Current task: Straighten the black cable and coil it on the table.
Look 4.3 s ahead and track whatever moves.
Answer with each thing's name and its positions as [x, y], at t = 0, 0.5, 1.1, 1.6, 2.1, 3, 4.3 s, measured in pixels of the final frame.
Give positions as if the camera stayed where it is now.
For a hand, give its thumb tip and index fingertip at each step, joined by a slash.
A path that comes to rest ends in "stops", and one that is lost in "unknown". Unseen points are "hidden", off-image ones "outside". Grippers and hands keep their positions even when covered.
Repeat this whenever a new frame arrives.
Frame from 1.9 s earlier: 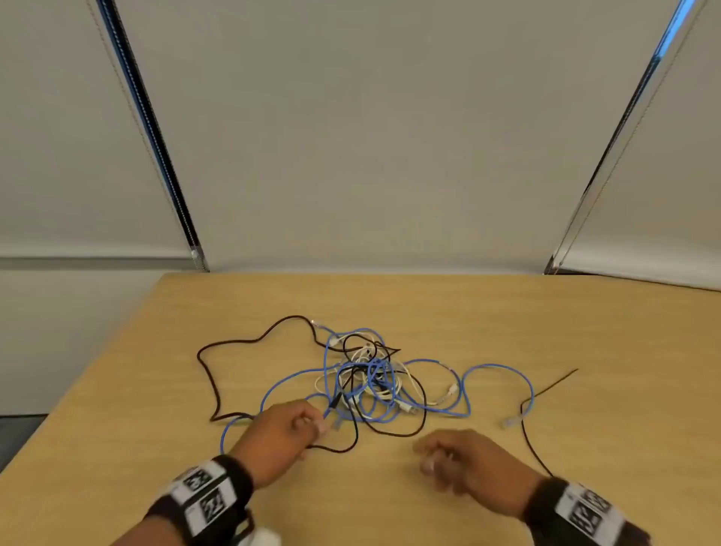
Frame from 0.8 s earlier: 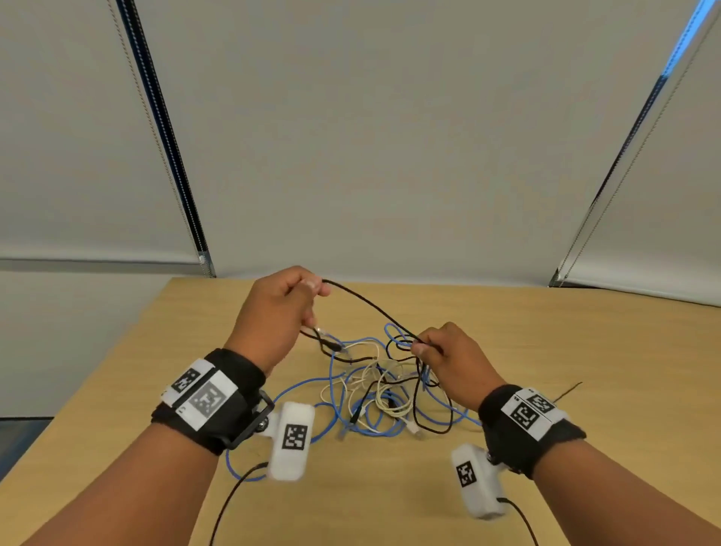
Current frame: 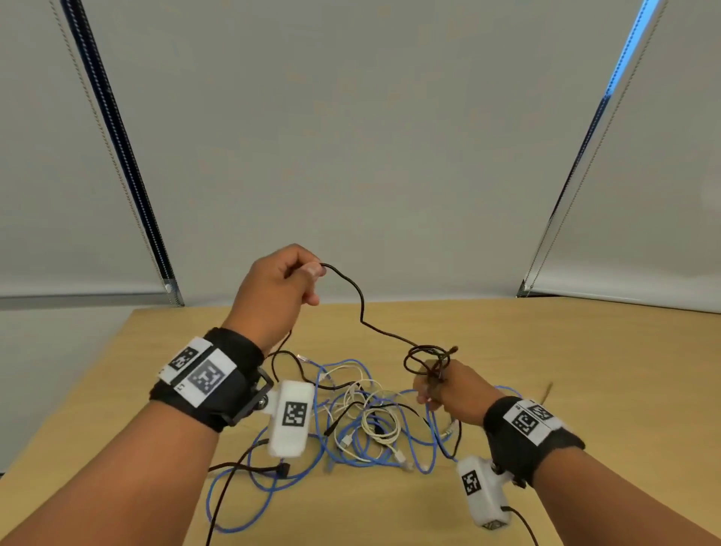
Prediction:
thin black USB cable: [377, 329] [357, 317] [392, 360] [384, 314] [356, 314] [363, 267] [384, 329]
left hand: [308, 266]/[322, 276] [328, 268]/[336, 277] [366, 316]/[402, 309] [336, 277]/[342, 294] [251, 291]/[269, 254] [267, 260]/[271, 237] [321, 288]/[343, 287]
right hand: [427, 387]/[418, 391] [346, 353]/[342, 349] [403, 348]/[397, 360] [417, 343]/[420, 352] [442, 352]/[437, 362] [435, 320]/[438, 326] [417, 352]/[409, 353]

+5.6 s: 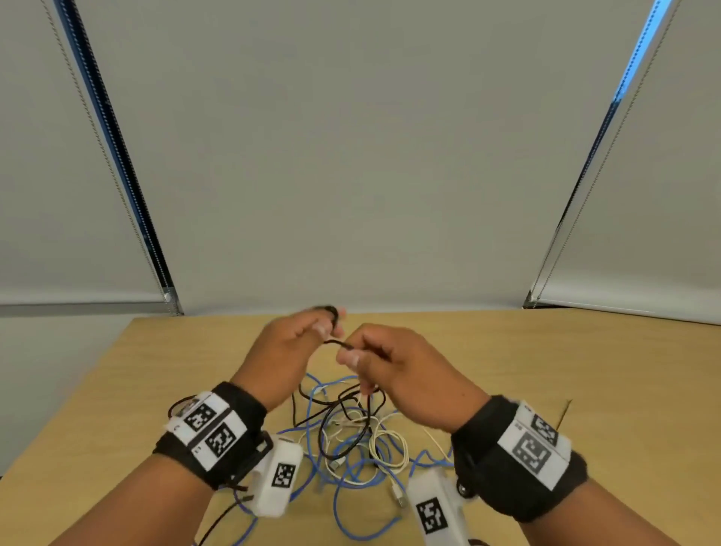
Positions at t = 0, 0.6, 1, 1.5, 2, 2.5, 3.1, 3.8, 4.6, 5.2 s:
thin black USB cable: [344, 377] [350, 371] [320, 361] [363, 342] [354, 359] [344, 358] [335, 366] [329, 339] [303, 317] [342, 347]
left hand: [326, 319]/[347, 320] [316, 304]/[322, 336] [262, 272]/[282, 275] [330, 341]/[326, 357] [326, 363]/[322, 373] [320, 349]/[317, 371] [323, 339]/[328, 365] [314, 323]/[321, 339] [281, 276]/[294, 288] [317, 351]/[319, 376]
right hand: [344, 354]/[347, 367] [358, 338]/[340, 346] [355, 371]/[336, 379] [392, 368]/[381, 384] [398, 333]/[391, 346] [365, 333]/[356, 317] [372, 330]/[372, 340] [358, 344]/[347, 355] [343, 407]/[347, 416] [388, 336]/[376, 347]

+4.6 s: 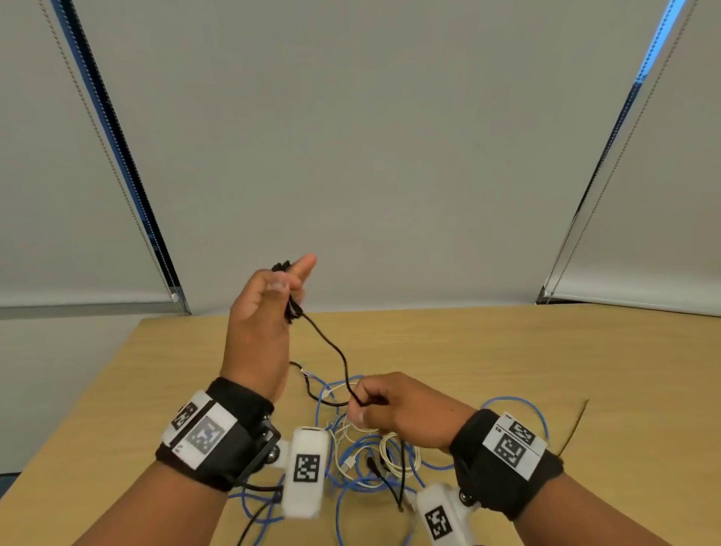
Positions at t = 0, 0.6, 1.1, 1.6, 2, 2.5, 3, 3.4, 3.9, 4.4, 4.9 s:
thin black USB cable: [310, 321] [350, 351] [308, 314] [355, 386] [356, 390] [355, 402] [334, 385] [334, 385] [342, 397] [320, 386] [349, 376]
left hand: [285, 279]/[300, 292] [325, 355]/[327, 381] [285, 284]/[306, 300] [351, 341]/[366, 391] [353, 364]/[362, 384] [348, 363]/[361, 382] [327, 353]/[339, 365] [320, 363]/[337, 371] [333, 373]/[348, 391] [309, 356]/[315, 376] [335, 358]/[343, 372]
right hand: [352, 413]/[356, 421] [398, 339]/[386, 351] [355, 374]/[341, 384] [366, 353]/[369, 360] [363, 350]/[366, 360] [363, 371]/[360, 375] [345, 390]/[331, 381] [335, 402]/[332, 384] [347, 400]/[346, 400] [371, 397]/[372, 408] [381, 368]/[372, 369]

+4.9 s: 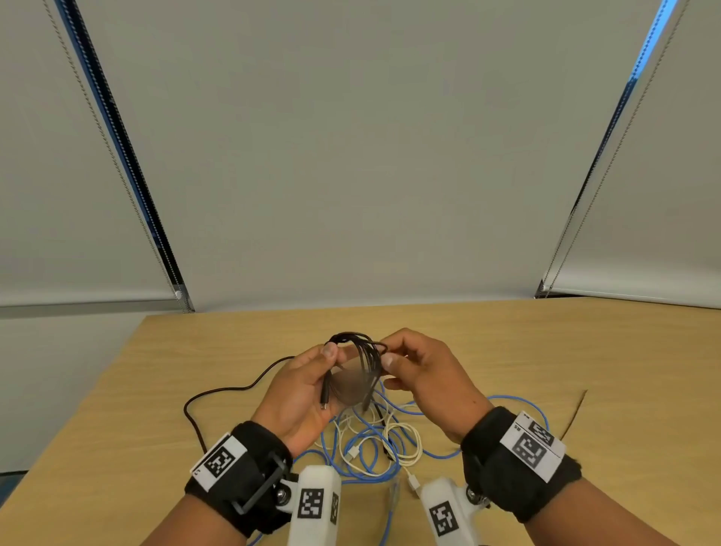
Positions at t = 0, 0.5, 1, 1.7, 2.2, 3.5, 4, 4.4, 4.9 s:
thin black USB cable: [354, 366] [353, 379] [363, 374] [336, 376] [338, 379] [350, 375] [362, 385] [357, 414] [356, 414]
left hand: [340, 349]/[347, 362] [338, 360]/[350, 374] [349, 369]/[360, 382] [321, 352]/[332, 365] [333, 359]/[336, 362] [339, 353]/[354, 357] [358, 364]/[371, 366] [358, 373]/[369, 396] [362, 403]/[358, 398]
right hand: [384, 358]/[376, 359] [392, 354]/[388, 353] [363, 371]/[378, 387] [362, 436]/[379, 452] [364, 453]/[377, 462] [399, 381]/[384, 369] [363, 396]/[371, 398] [367, 383]/[366, 389] [371, 375]/[371, 384]

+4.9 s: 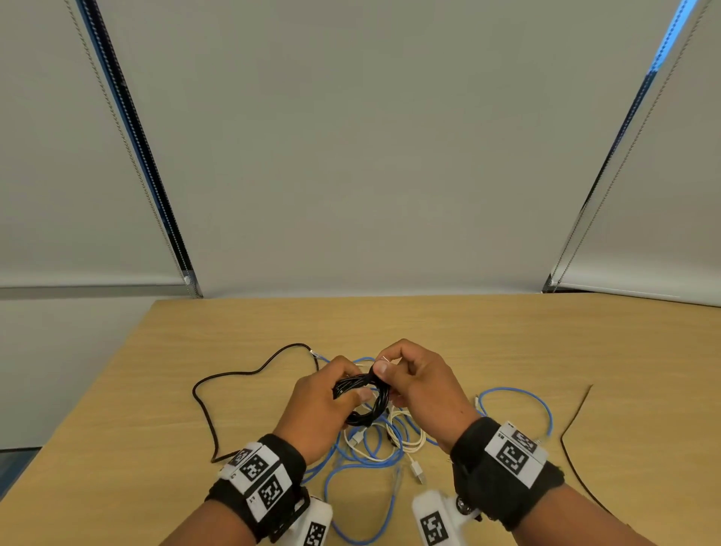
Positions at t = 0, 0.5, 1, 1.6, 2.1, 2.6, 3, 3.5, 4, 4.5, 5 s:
thin black USB cable: [362, 399] [342, 396] [264, 406] [168, 460] [171, 458] [176, 454] [185, 447] stops
thick black cable: [254, 373] [254, 373] [254, 373] [246, 393] [267, 338] [340, 337] [354, 276] [331, 337] [389, 342] [325, 275] [371, 340]
left hand: [368, 389]/[364, 384] [335, 378]/[338, 401] [259, 393]/[265, 402] [170, 448]/[166, 465] [268, 349]/[280, 362] [299, 324]/[300, 348] [250, 262]/[252, 296] [325, 252]/[342, 248] [370, 299]/[371, 334] [280, 218]/[306, 244] [366, 311]/[378, 345]
right hand: [377, 362]/[377, 371] [348, 387]/[339, 374] [289, 389]/[280, 388] [281, 423]/[277, 430] [267, 410]/[285, 423] [348, 330]/[342, 334] [428, 281]/[419, 283] [353, 365]/[355, 372] [391, 286]/[387, 297] [353, 359]/[356, 353] [398, 306]/[386, 314]

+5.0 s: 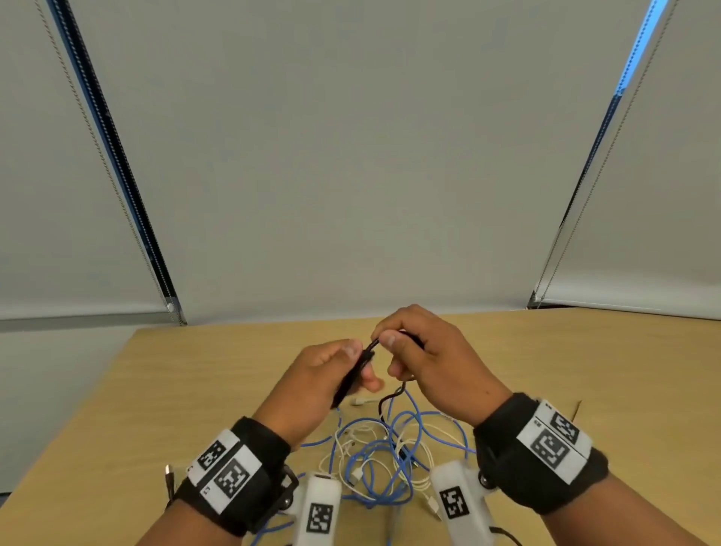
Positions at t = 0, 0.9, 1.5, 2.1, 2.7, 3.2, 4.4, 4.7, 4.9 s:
thick black cable: [360, 366] [284, 269] [363, 357] [370, 370] [374, 367] [357, 368] [351, 383] [345, 373] [356, 371]
left hand: [355, 340]/[368, 374] [242, 228]/[268, 249] [357, 325]/[366, 360] [351, 331]/[362, 357] [350, 333]/[361, 350] [333, 346]/[349, 363] [326, 364]/[341, 381] [320, 357]/[334, 373] [333, 356]/[346, 372]
right hand: [387, 333]/[375, 341] [360, 387]/[354, 388] [383, 313]/[367, 320] [381, 314]/[373, 325] [381, 370]/[370, 379] [351, 384]/[340, 375] [383, 364]/[374, 354] [382, 372]/[371, 383] [377, 365]/[379, 381]

